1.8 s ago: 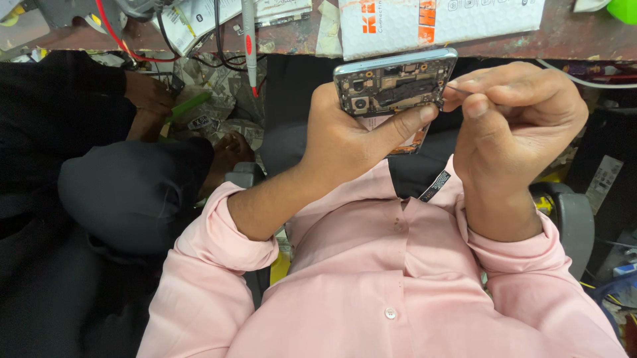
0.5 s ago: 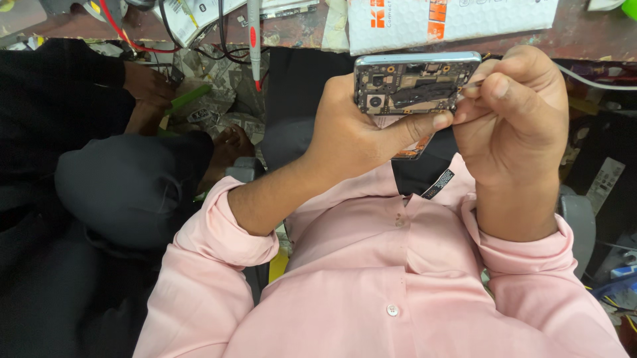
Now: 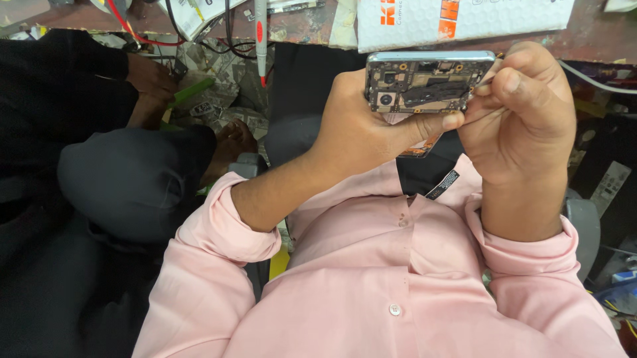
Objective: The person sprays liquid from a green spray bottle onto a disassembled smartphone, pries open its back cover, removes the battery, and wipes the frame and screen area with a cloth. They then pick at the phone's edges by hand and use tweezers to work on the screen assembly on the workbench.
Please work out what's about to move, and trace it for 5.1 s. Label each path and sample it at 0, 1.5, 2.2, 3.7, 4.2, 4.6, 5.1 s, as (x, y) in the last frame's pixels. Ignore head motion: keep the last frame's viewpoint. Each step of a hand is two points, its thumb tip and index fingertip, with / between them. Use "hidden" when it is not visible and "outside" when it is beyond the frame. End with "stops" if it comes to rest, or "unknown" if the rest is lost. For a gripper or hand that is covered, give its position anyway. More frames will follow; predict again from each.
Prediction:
disassembled smartphone frame: (425, 97) (426, 101) (413, 99) (408, 108) stops
phone circuit board: (426, 86) (429, 87) (421, 66) (429, 61) outside outside (555, 17)
left hand: (454, 123)/(449, 100) (458, 133)/(449, 99) (451, 104)/(432, 80) (425, 120)/(422, 72) (423, 125)/(426, 79) stops
right hand: (509, 84)/(513, 77) (516, 76)/(522, 79) (541, 13)/(536, 0) (430, 74)/(450, 60) outside outside/(576, 16) (629, 13)/(560, 40)

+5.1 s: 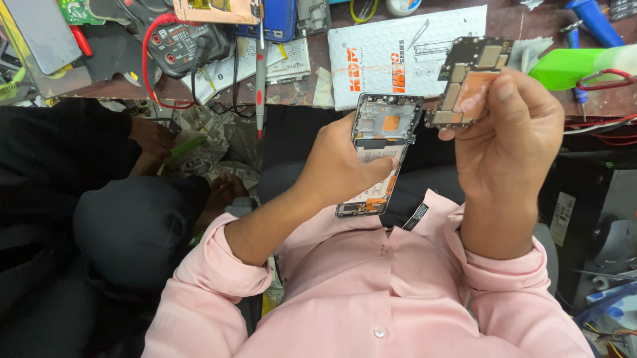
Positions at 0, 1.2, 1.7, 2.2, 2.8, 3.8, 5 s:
disassembled smartphone frame: (378, 153) (378, 146) (398, 172) (363, 121) (352, 78) stops
white padded envelope: (408, 57) (408, 57) (408, 57) (390, 48) (409, 37) (432, 42) (432, 42)
left hand: (392, 160)/(390, 127) (389, 148)/(389, 119) (370, 137)/(438, 160) (393, 151)/(408, 74) (398, 129)/(402, 33) (413, 116)/(396, 32) (409, 112)/(396, 37)

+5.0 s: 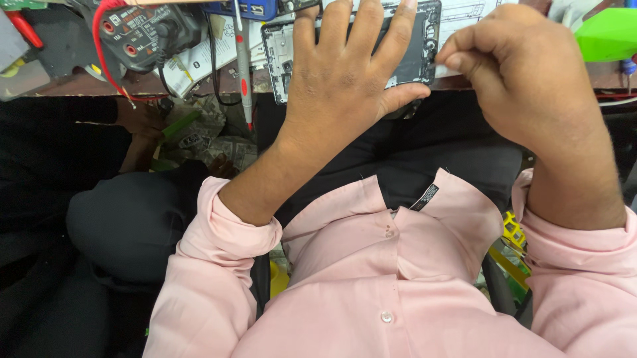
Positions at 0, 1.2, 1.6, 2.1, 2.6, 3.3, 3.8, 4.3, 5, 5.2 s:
thin metal pry tool: (440, 64) (469, 8) (460, 5) (465, 7) hidden hidden hidden hidden hidden hidden
left hand: (420, 91)/(405, 1) (416, 63)/(414, 66) (423, 48)/(423, 42) (399, 148)/(381, 147) (390, 114)/(378, 56) (387, 96)/(380, 52) (386, 98)/(381, 53) (393, 102)/(384, 58) (389, 100)/(383, 59) (404, 107)/(382, 58)
right hand: (455, 57)/(454, 52) (487, 19)/(488, 13) (475, 25)/(474, 21) (471, 30)/(478, 21) (439, 63)/(447, 61) (428, 54)/(446, 55) (439, 37)/(455, 43) (464, 61)/(479, 60) (437, 59)/(446, 54) (456, 53)/(461, 56)

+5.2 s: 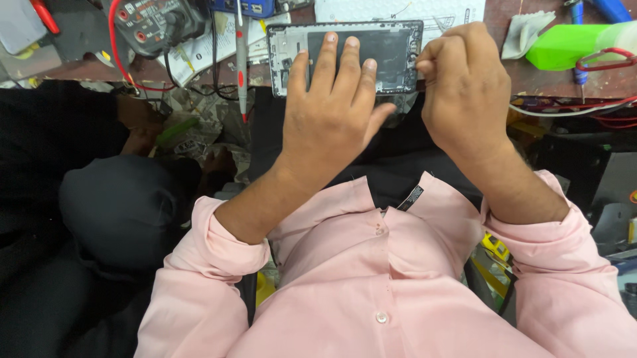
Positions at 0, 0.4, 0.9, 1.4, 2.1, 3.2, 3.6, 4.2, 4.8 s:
disassembled smartphone frame: (343, 58) (345, 58) (344, 60) (339, 59) (344, 59) (379, 39) (374, 40) (372, 43) (370, 46)
thin metal pry tool: hidden hidden hidden hidden hidden (474, 67) (463, 70) (448, 74) (439, 75)
left hand: (387, 108)/(367, 62) (398, 108)/(368, 59) (406, 83)/(407, 68) (406, 71)/(400, 71) (399, 78)/(374, 75) (393, 77)/(425, 4) (421, 97)/(422, 15) (429, 78)/(416, 49) (418, 78)/(410, 52)
right hand: (432, 59)/(436, 62) (419, 106)/(440, 110) (411, 138)/(428, 130) (425, 109)/(437, 92) (437, 79)/(447, 78) (474, 78)/(484, 81) (475, 73)/(477, 63) (454, 76)/(463, 71) (444, 84)/(448, 79)

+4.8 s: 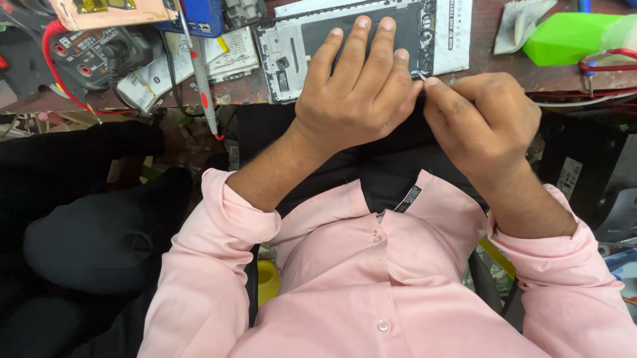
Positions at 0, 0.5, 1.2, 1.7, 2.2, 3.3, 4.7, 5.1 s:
small grey-white cloth: (521, 24) (521, 24) (521, 24) (521, 24) (521, 24) (528, 15) (389, 73) (374, 70)
green spray bottle: (589, 39) (589, 39) (589, 39) (589, 39) (589, 39) (589, 39) (589, 39) (615, 59)
left hand: (401, 81)/(390, 53) (398, 79)/(389, 57) (399, 77)/(392, 54) (405, 78)/(393, 56) (401, 78)/(391, 57) (403, 76)/(388, 59) (371, 85)/(383, 67) (359, 73)/(369, 52)
right hand: (430, 85)/(432, 83) (423, 86)/(426, 80) (424, 84)/(427, 84) (425, 84)/(427, 79) (421, 86)/(426, 78) (499, 53)/(494, 29) (593, 43)/outside (589, 1)/outside

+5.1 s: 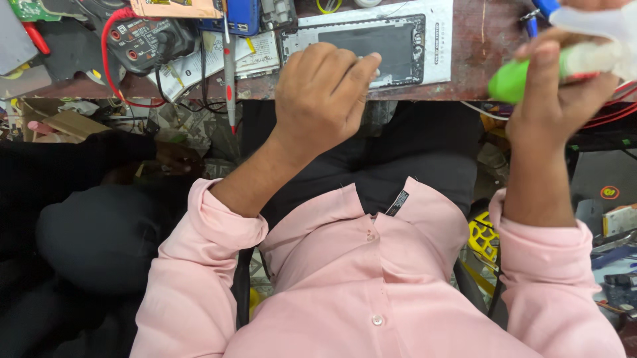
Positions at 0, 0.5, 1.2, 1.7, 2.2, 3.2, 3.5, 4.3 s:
green spray bottle: (559, 68) (384, 216) (437, 126) (450, 114) (464, 98) (473, 63) (480, 79) (409, 128)
right hand: (537, 26)/outside (387, 218)/(353, 198) (423, 110)/(418, 111) (428, 89)/(431, 104) (435, 77)/(445, 90) (439, 40)/(456, 31) (444, 63)/(455, 68) (391, 109)/(394, 122)

